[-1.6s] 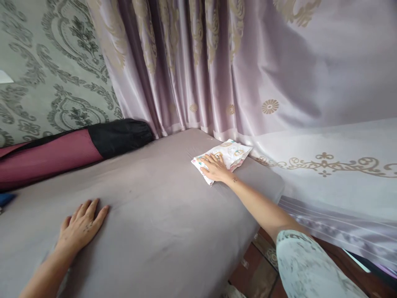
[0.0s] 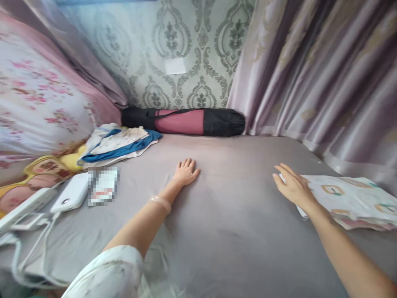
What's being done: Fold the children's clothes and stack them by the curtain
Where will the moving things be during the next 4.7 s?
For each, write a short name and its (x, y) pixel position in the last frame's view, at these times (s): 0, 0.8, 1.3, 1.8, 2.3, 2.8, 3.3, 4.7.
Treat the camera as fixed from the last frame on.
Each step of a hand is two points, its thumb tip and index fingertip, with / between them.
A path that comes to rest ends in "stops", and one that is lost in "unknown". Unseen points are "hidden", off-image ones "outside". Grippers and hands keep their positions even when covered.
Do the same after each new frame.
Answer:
white patterned long-sleeve baby shirt: (124, 138) (124, 138) (124, 138) (125, 137) (126, 136) (133, 133) (171, 142) (219, 170)
left hand: (199, 170)/(195, 162) (129, 150)/(132, 150) (106, 151)/(104, 145) unknown
right hand: (276, 176)/(275, 168) (191, 180)/(192, 172) stops

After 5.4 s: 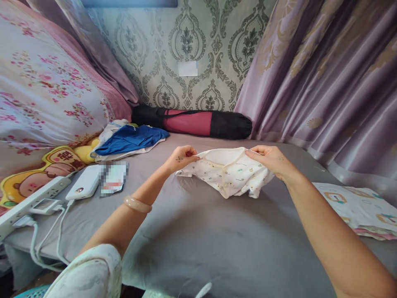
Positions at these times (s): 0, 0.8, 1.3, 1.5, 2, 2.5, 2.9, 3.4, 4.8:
white patterned long-sleeve baby shirt: (227, 172) (230, 171) (228, 169) (225, 165) (218, 161) (217, 150) (220, 155) (212, 194) (206, 176)
left hand: (201, 158)/(195, 157) (202, 149)/(202, 153) (202, 145)/(198, 147) (197, 137)/(194, 139) (183, 130)/(183, 132) (193, 118)/(193, 123) (175, 122)/(179, 118) (191, 154)/(190, 156) (198, 152)/(198, 148)
right hand: (245, 152)/(245, 155) (252, 154)/(251, 157) (252, 151)/(252, 155) (257, 146)/(256, 149) (256, 134)/(250, 137) (252, 124)/(247, 129) (273, 130)/(262, 134) (233, 161)/(233, 164) (218, 156)/(219, 151)

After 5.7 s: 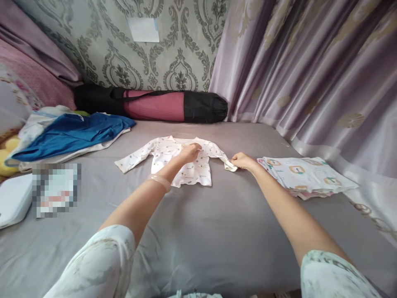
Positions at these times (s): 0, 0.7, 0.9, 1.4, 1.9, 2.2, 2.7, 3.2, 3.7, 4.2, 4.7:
left hand: (197, 151)/(201, 149) (208, 150)/(208, 144) (208, 150)/(208, 144) (208, 150)/(209, 144) (209, 149)/(207, 143) (210, 150)/(208, 143) (207, 153)/(206, 143) (211, 151)/(206, 143) (204, 156)/(199, 147) (135, 159)/(135, 154) (126, 160)/(120, 160)
right hand: (227, 163)/(232, 166) (235, 151)/(236, 152) (231, 153)/(235, 158) (233, 152)/(234, 150) (240, 153)/(240, 151) (244, 155)/(241, 154) (204, 147)/(207, 143) (223, 154)/(225, 149) (214, 149)/(214, 142) (189, 141)/(196, 136) (167, 144)/(165, 138)

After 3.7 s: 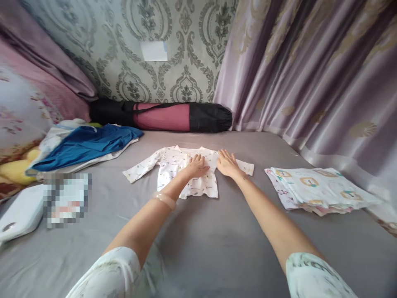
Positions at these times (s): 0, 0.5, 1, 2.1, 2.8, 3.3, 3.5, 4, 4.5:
left hand: (209, 167)/(204, 157) (142, 170)/(142, 165) (133, 171)/(128, 170) (130, 156)/(132, 153) (135, 159)/(132, 153) (149, 175)/(148, 179) (157, 184)/(153, 190) (162, 188)/(157, 190) (153, 187)/(159, 182)
right hand: (219, 159)/(220, 152) (195, 151)/(201, 146) (173, 154)/(171, 148) (161, 156)/(167, 149) (163, 155)/(166, 148) (214, 171)/(212, 174) (216, 185)/(220, 191) (210, 188)/(214, 191) (216, 187)/(210, 180)

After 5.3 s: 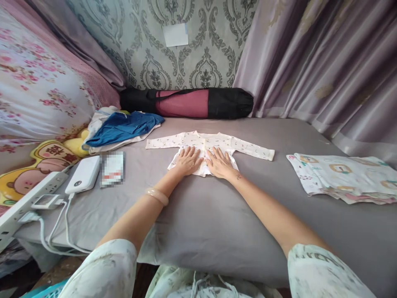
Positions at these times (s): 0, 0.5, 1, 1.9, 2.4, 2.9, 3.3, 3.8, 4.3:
left hand: (202, 159)/(200, 150) (197, 154)/(194, 146) (192, 154)/(188, 146) (228, 162)/(230, 157) (237, 168)/(233, 157) (252, 182)/(241, 167) (251, 202)/(250, 186) (201, 162)/(197, 153) (202, 169)/(201, 160)
right hand: (207, 159)/(208, 150) (209, 157)/(212, 148) (212, 158)/(217, 149) (240, 152)/(233, 150) (238, 149)/(234, 150) (215, 150)/(220, 143) (216, 152)/(221, 144) (205, 161)/(206, 152) (205, 168)/(206, 157)

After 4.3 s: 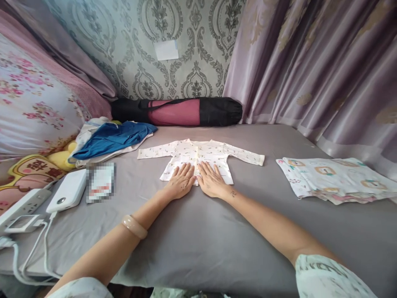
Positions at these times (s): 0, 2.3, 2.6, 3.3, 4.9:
left hand: (195, 178)/(193, 168) (230, 155)/(225, 145) (231, 157)/(226, 144) unknown
right hand: (198, 177)/(198, 166) (257, 140)/(259, 138) (250, 131)/(251, 129) (231, 133)/(231, 132) (212, 149)/(214, 143)

